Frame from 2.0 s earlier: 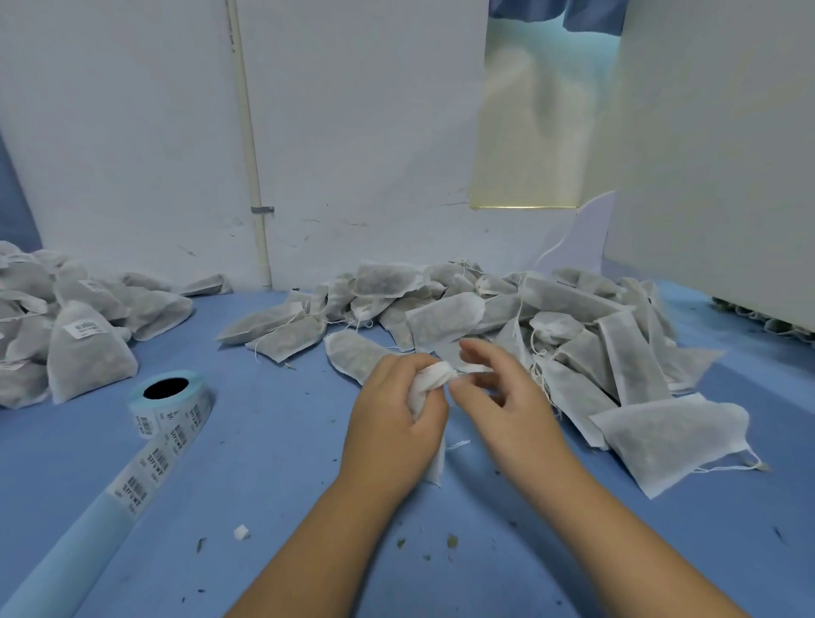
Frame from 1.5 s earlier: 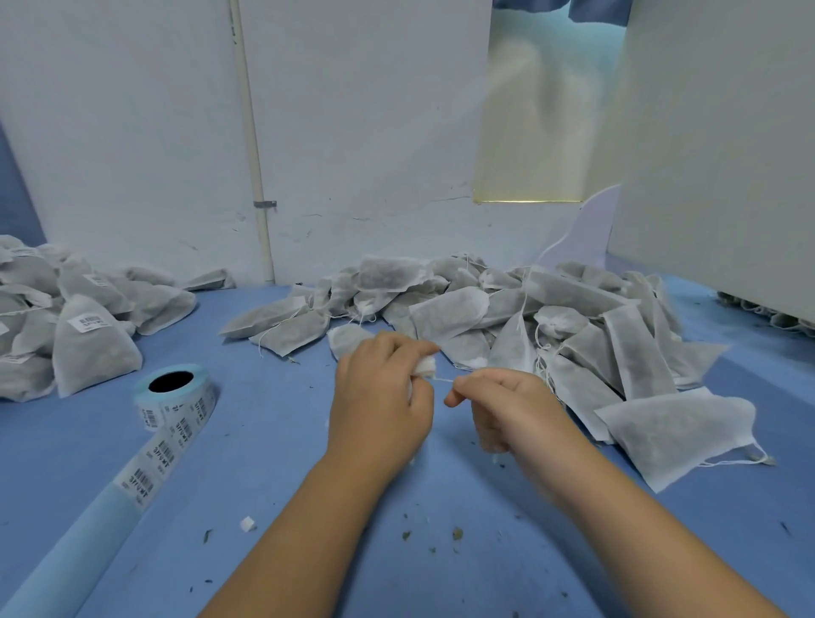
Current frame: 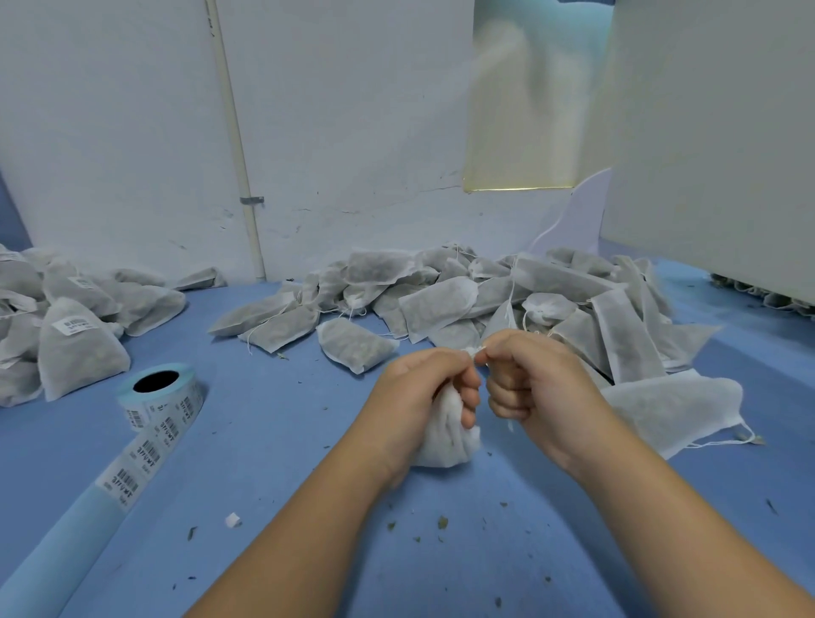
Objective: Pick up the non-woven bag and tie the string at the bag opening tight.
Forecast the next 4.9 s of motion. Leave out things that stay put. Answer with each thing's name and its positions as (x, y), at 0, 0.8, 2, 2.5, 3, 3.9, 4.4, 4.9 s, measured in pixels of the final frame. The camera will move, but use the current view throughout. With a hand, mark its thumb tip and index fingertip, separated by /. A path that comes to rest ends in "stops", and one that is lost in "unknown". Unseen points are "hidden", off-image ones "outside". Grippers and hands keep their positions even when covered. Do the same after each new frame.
white non-woven drawstring bag: (446, 431) (417, 440) (414, 436) (416, 453) (394, 448) (396, 456) (386, 463) (377, 459)
left hand: (472, 358)/(477, 390) (434, 327)/(456, 336) (443, 341)/(467, 348) (450, 381)/(445, 407) (419, 361)/(428, 382) (441, 382)/(443, 399) (453, 380)/(455, 401) (447, 362)/(446, 381)
right hand: (483, 355)/(490, 369) (452, 364)/(444, 374) (448, 384)/(429, 402) (472, 375)/(453, 380) (481, 360)/(470, 342) (449, 392)/(448, 395) (466, 407)/(456, 407) (444, 373)/(452, 372)

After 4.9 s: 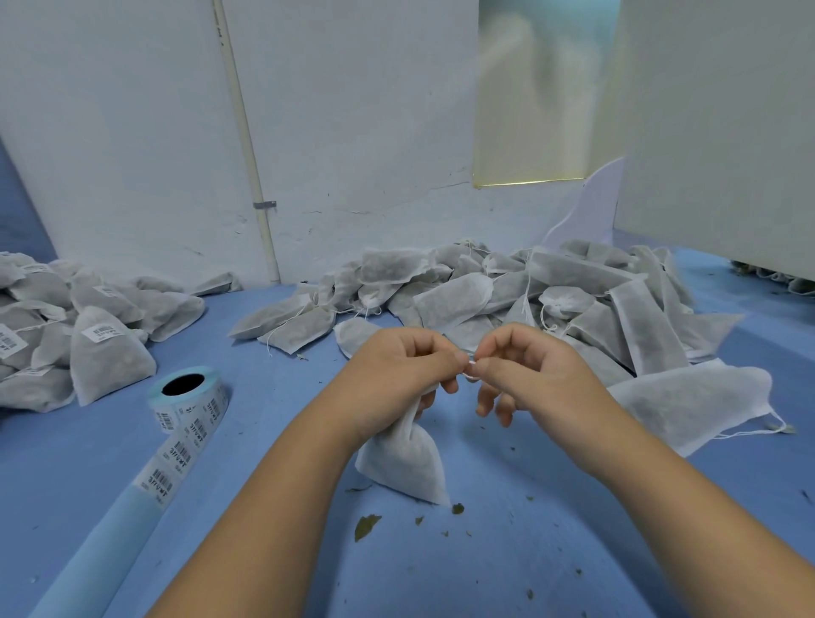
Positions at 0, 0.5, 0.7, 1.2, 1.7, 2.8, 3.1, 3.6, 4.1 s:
white non-woven drawstring bag: (404, 455) (402, 460) (399, 457) (401, 450) (408, 448) (386, 450) (405, 441) (436, 420) (450, 411)
left hand: (469, 357)/(470, 377) (469, 364)/(459, 386) (460, 360)/(455, 379) (465, 358)/(468, 375) (463, 357)/(460, 381) (448, 353)/(443, 378) (460, 396)/(455, 412) (444, 349)/(429, 374) (436, 353)/(456, 365)
right hand: (467, 369)/(475, 367) (472, 374)/(456, 374) (463, 377)/(461, 393) (469, 373)/(461, 389) (464, 372)/(471, 375) (505, 346)/(505, 363) (532, 328)/(532, 340) (472, 366)/(472, 376) (466, 385)/(466, 389)

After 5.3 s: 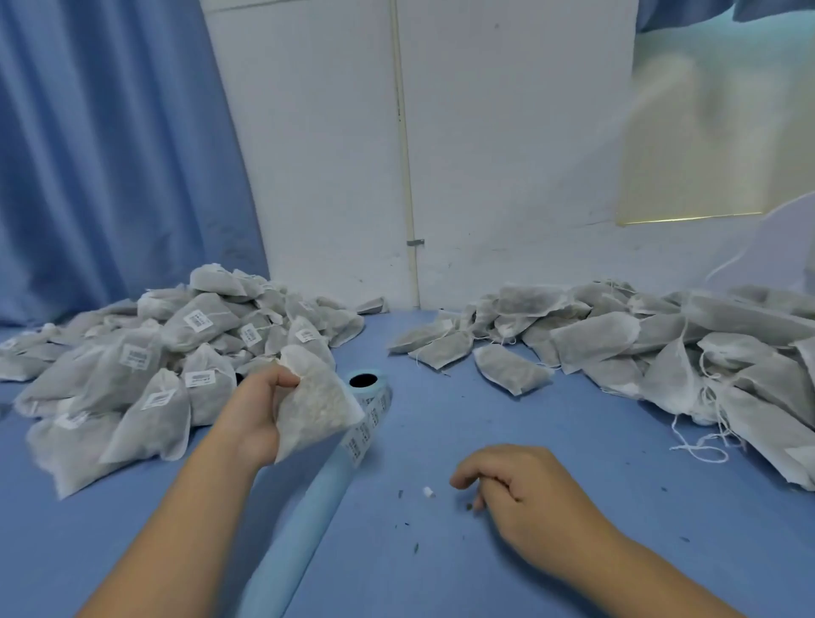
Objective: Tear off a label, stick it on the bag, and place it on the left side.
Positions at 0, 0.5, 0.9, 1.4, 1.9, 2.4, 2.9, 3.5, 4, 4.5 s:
white non-woven drawstring bag: (312, 405) (298, 433) (305, 434) (300, 428) (306, 427) (309, 428) (349, 430) (429, 452) stops
white barcode label: (354, 447) (348, 435) (350, 438) (357, 434) (356, 439) (360, 436) (403, 420) (465, 397) (449, 409) (434, 420)
left hand: (306, 388)/(323, 378) (291, 409)/(313, 383) (295, 406)/(321, 381) (296, 404)/(323, 378) (299, 404)/(326, 378) (300, 406)/(328, 382) (330, 409)/(349, 389) (411, 435)/(414, 407) (423, 436)/(419, 401) (419, 437)/(430, 409)
right hand: (487, 475)/(446, 487) (354, 434)/(349, 442) (353, 442)/(349, 447) (346, 442)/(344, 448) (349, 443)/(344, 447) (359, 447)/(356, 458) (389, 436)/(396, 448) (483, 407)/(481, 418) (453, 427)/(463, 440) (442, 465)/(436, 451)

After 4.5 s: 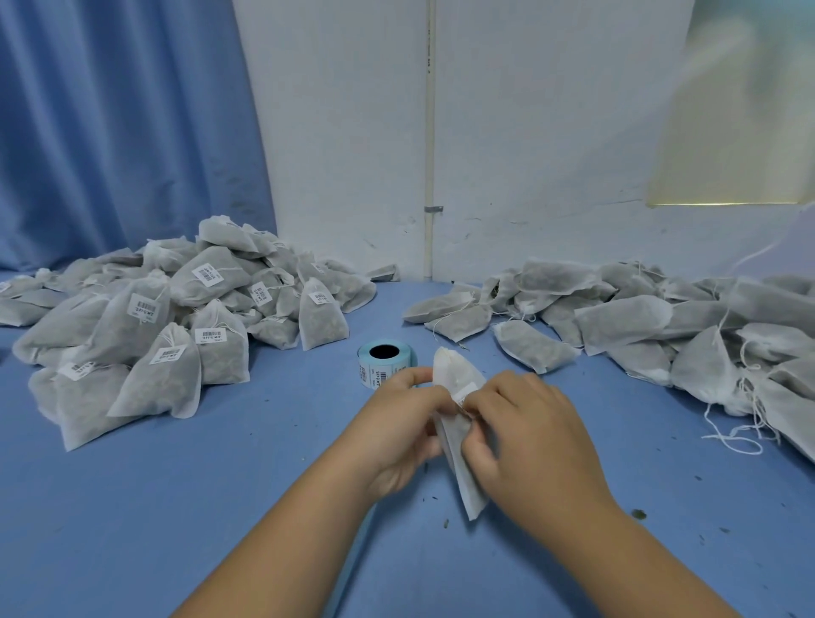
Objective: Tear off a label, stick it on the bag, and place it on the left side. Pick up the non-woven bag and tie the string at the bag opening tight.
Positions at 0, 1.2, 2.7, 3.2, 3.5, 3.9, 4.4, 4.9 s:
white non-woven drawstring bag: (458, 431) (495, 466) (373, 335) (277, 306) stops
white barcode label: (467, 394) (491, 428) (363, 316) (283, 290) stops
left hand: (454, 411)/(463, 382) (499, 453)/(508, 440) (300, 341)/(323, 351) (284, 345)/(299, 344) (315, 332)/(332, 336) (434, 380)/(442, 399) (549, 424)/(534, 425) (520, 384)/(543, 386)
right hand: (478, 441)/(474, 427) (494, 386)/(502, 432) (363, 326)/(371, 340) (288, 296)/(292, 300) (312, 320)/(309, 326) (442, 361)/(437, 362) (622, 399)/(609, 400) (582, 407)/(577, 411)

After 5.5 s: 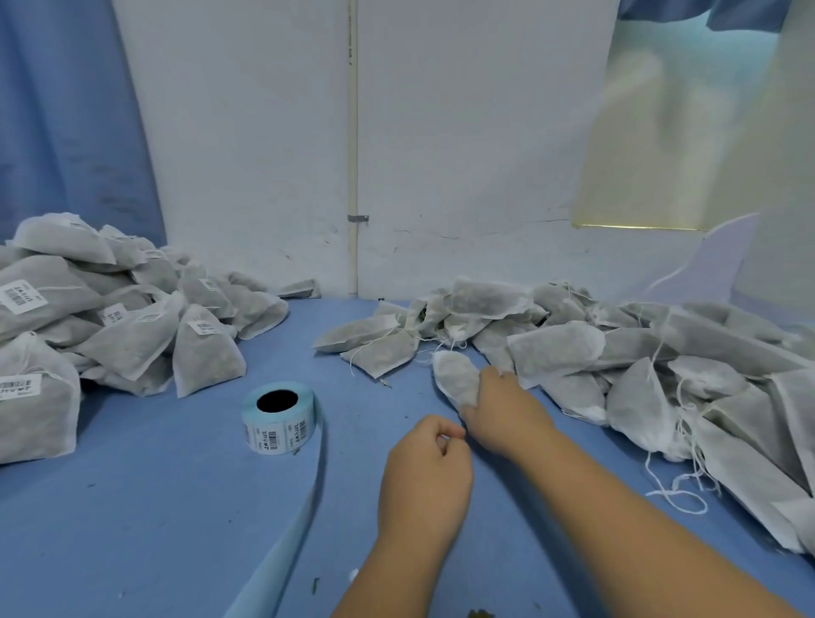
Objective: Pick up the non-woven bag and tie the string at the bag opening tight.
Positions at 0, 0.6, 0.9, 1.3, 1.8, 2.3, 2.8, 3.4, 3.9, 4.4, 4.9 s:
small white non-woven drawstring bag: (461, 381) (503, 460) (517, 485) (493, 464) (522, 494) stops
long white non-woven drawstring bag: (642, 406) (642, 406) (642, 406) (642, 406) (638, 409) (631, 440) (581, 473) (569, 466) (608, 515) outside (567, 616)
left hand: (444, 438)/(466, 437) (477, 411)/(460, 402) (459, 425)/(460, 411) (448, 418)/(411, 375) (551, 489)/(570, 489) (549, 480)/(553, 423) (588, 530)/(581, 478) (565, 498)/(555, 485) (616, 472)/(649, 466) (629, 471)/(663, 501) (611, 451)/(627, 499)
right hand: (464, 401)/(482, 381) (469, 510)/(501, 458) (468, 527)/(465, 491) (526, 477)/(524, 462) (636, 454)/(635, 420) (648, 428)/(637, 421) (640, 464)/(622, 463) (630, 509)/(597, 507) (627, 461)/(639, 487) (671, 449)/(678, 478) (614, 450)/(621, 469)

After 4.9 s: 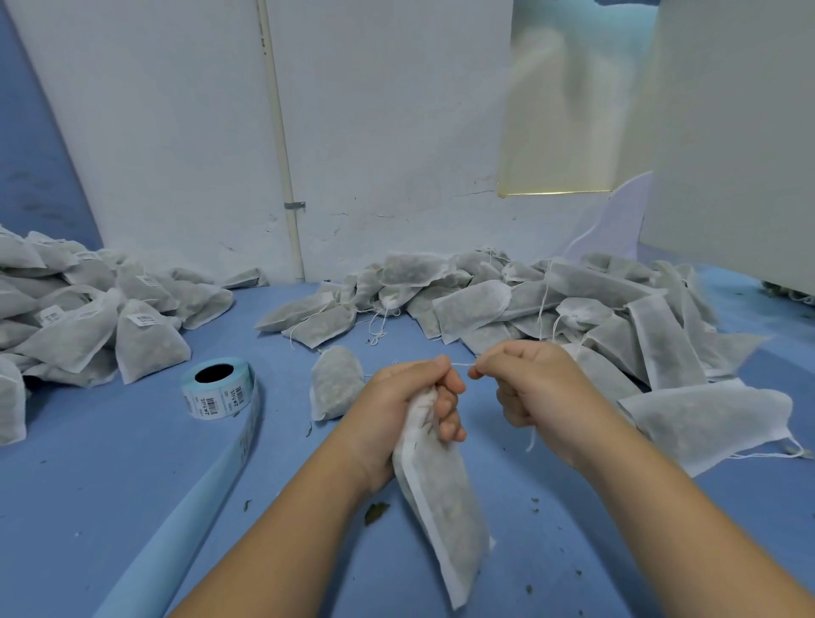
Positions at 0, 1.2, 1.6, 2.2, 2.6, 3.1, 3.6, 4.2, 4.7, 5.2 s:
long white non-woven drawstring bag: (441, 494) (388, 463) (400, 479) (392, 494) (387, 492) (396, 489) (374, 485) (382, 470) (394, 477) (391, 468)
left hand: (454, 363)/(462, 395) (423, 362)/(441, 377) (445, 365)/(456, 392) (441, 386)/(434, 401) (441, 389)/(438, 404) (456, 390)/(444, 406) (452, 394)/(452, 414) (454, 378)/(446, 395) (460, 377)/(446, 397) (451, 365)/(447, 380)
right hand: (479, 370)/(477, 381) (443, 377)/(435, 382) (461, 352)/(464, 369) (444, 382)/(442, 391) (442, 403)/(444, 408) (455, 396)/(447, 405) (453, 408)/(449, 419) (463, 384)/(460, 392) (465, 384)/(449, 378) (452, 380)/(448, 396)

